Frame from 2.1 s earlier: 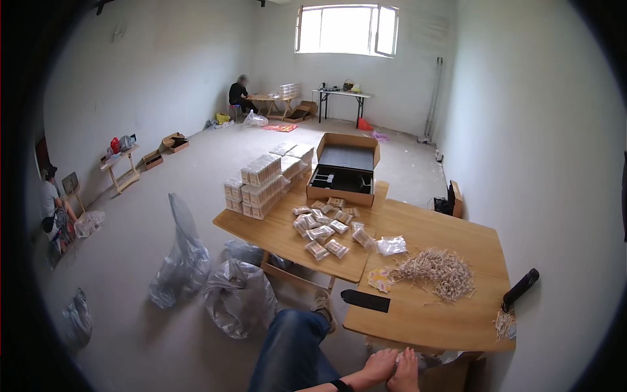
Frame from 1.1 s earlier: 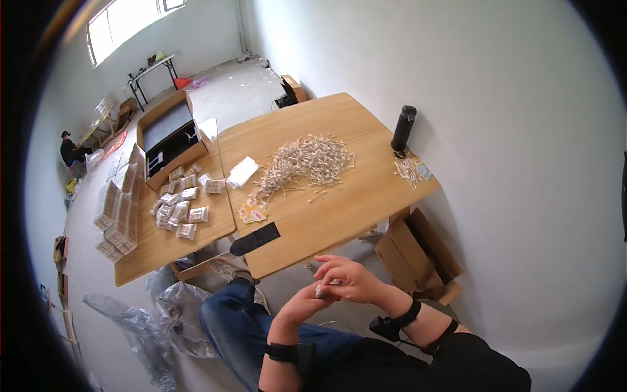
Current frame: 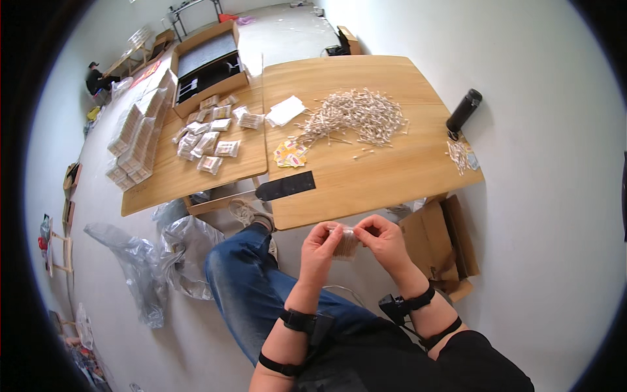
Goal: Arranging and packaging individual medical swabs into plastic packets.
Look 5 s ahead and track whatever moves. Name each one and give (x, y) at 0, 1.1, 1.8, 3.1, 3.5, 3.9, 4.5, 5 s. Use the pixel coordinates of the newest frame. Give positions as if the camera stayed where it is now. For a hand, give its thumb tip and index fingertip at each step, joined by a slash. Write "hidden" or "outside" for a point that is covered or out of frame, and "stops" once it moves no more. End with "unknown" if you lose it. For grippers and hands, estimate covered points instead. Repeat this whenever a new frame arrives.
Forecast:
filled clear packet of cotton swabs: (344, 243) (349, 237) hidden (331, 213) (330, 208) (325, 210) (331, 219) (337, 233)
left hand: (337, 229)/(341, 226) (339, 223)/(341, 225) (349, 228)/(346, 231) (321, 200)/(321, 204) (319, 199)/(325, 197) (314, 202)/(324, 201) (319, 209)/(329, 209) (328, 224)/(329, 227)
right hand: (354, 230)/(356, 230) (364, 230)/(365, 231) (356, 232)/(359, 231) (332, 200)/(336, 201) (331, 196)/(335, 199) (331, 199)/(333, 203) (334, 213)/(336, 214) (345, 226)/(348, 229)

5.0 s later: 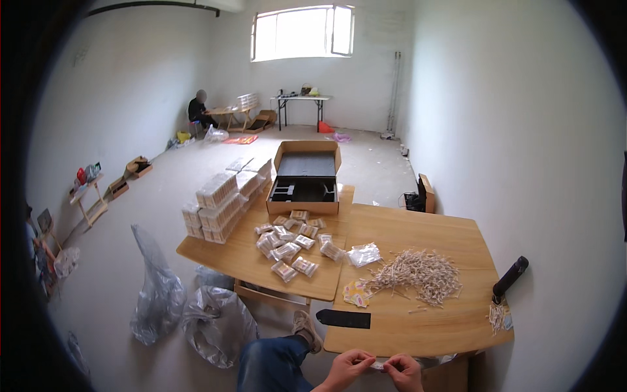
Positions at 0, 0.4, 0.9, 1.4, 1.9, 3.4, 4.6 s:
filled clear packet of cotton swabs: (377, 366) (373, 367) (382, 374) (361, 355) (261, 217) (253, 211) (253, 211)
left hand: (374, 358)/(373, 360) (369, 361)/(367, 362) (376, 374)/(371, 372) (345, 348)/(344, 354) (311, 310)/(307, 309) (353, 319)/(349, 310) (353, 316)/(349, 305)
right hand: (387, 362)/(388, 365) (385, 364)/(387, 366) (395, 368)/(398, 370) (413, 342)/(417, 338) (446, 325)/(454, 318) stops

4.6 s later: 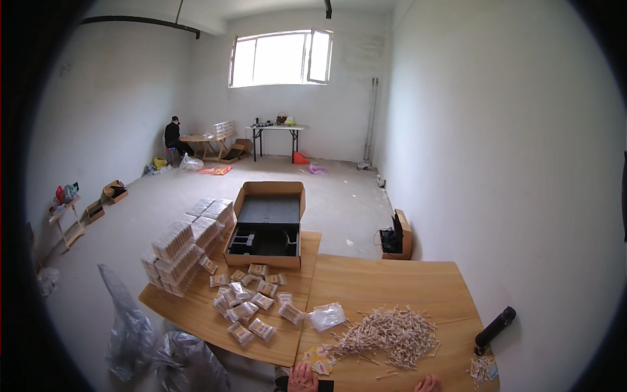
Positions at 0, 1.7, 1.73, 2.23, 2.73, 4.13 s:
black thermos bottle: (494, 328) (496, 328) (497, 328) (446, 378) outside outside
black thermos lid: (508, 314) (506, 314) (507, 314) (465, 374) outside outside
left hand: (316, 378)/(311, 367) outside/(369, 391) outside/(370, 391) outside/(364, 388) outside outside
right hand: (420, 383)/(427, 376) (496, 320)/(505, 322) (495, 321)/(505, 322) (442, 383)/(459, 364) outside outside

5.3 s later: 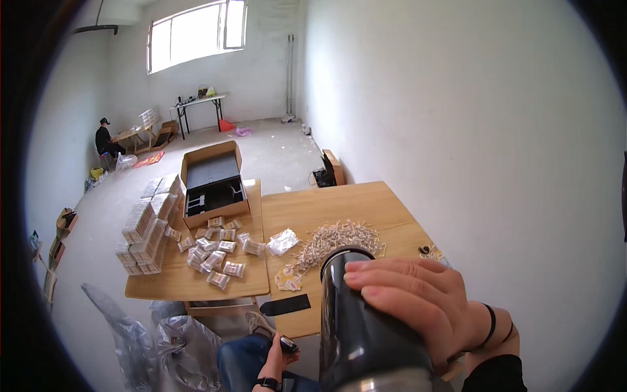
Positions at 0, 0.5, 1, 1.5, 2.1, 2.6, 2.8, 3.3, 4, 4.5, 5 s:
black thermos bottle: (364, 323) (364, 322) (371, 330) (379, 327) (384, 305) (380, 310) (371, 310) (377, 307) (390, 294) (375, 308) (381, 305)
right hand: (367, 324)/(369, 284) (356, 347)/(383, 359) (360, 358)/outside (358, 366)/outside (368, 342)/(424, 377) (363, 351)/(421, 391) (364, 345)/outside (371, 337)/(410, 391) (372, 334)/(425, 367) (362, 344)/(404, 390) (363, 355)/outside

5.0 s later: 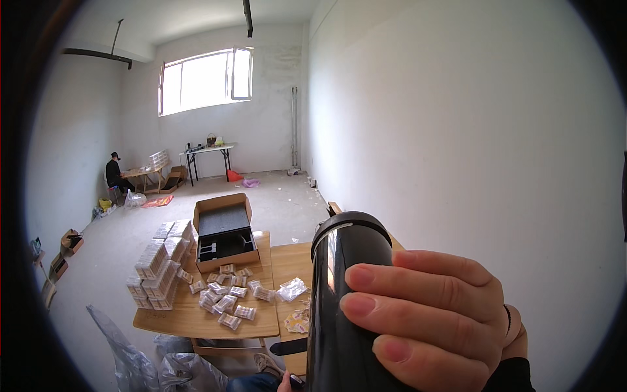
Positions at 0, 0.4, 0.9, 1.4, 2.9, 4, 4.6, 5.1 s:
black thermos bottle: (355, 303) (355, 299) (373, 278) (402, 279) (386, 381) (405, 306) (434, 266) (428, 272)
black thermos lid: (297, 381) (297, 381) (295, 381) (300, 354) (382, 351) (411, 289) (440, 251) (436, 256)
left hand: (287, 369)/(298, 382) (287, 370)/(298, 381) (286, 370)/(297, 382) (278, 350)/(295, 357) (366, 389)/(368, 367) (359, 361)/(344, 345) (365, 366)/(349, 349) unknown
right hand: (350, 342)/(366, 340) (361, 326)/(364, 330) (360, 319)/(377, 321) (387, 333)/(395, 300) outside/(367, 386) (399, 320)/(409, 306) (429, 266)/(442, 262) (434, 272)/(445, 271)

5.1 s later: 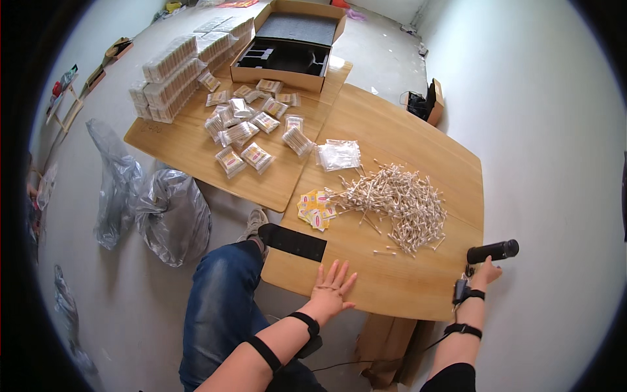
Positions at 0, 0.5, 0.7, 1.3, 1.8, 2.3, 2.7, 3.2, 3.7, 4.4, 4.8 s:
empty small clear plastic bag: hidden hidden hidden (348, 150) (337, 230) (327, 294) (311, 310) (308, 324) (312, 344) (296, 339) (301, 337)
right hand: (492, 255)/(499, 264) (407, 270)/(419, 266) (409, 273)/(422, 268) (405, 277)/(418, 270) (407, 271)/(419, 266) (336, 293)/(331, 290) (316, 305)/(311, 306) (317, 313)/(319, 320) (323, 329)/(322, 326) (324, 346)/(319, 339) (326, 356)/(317, 342)

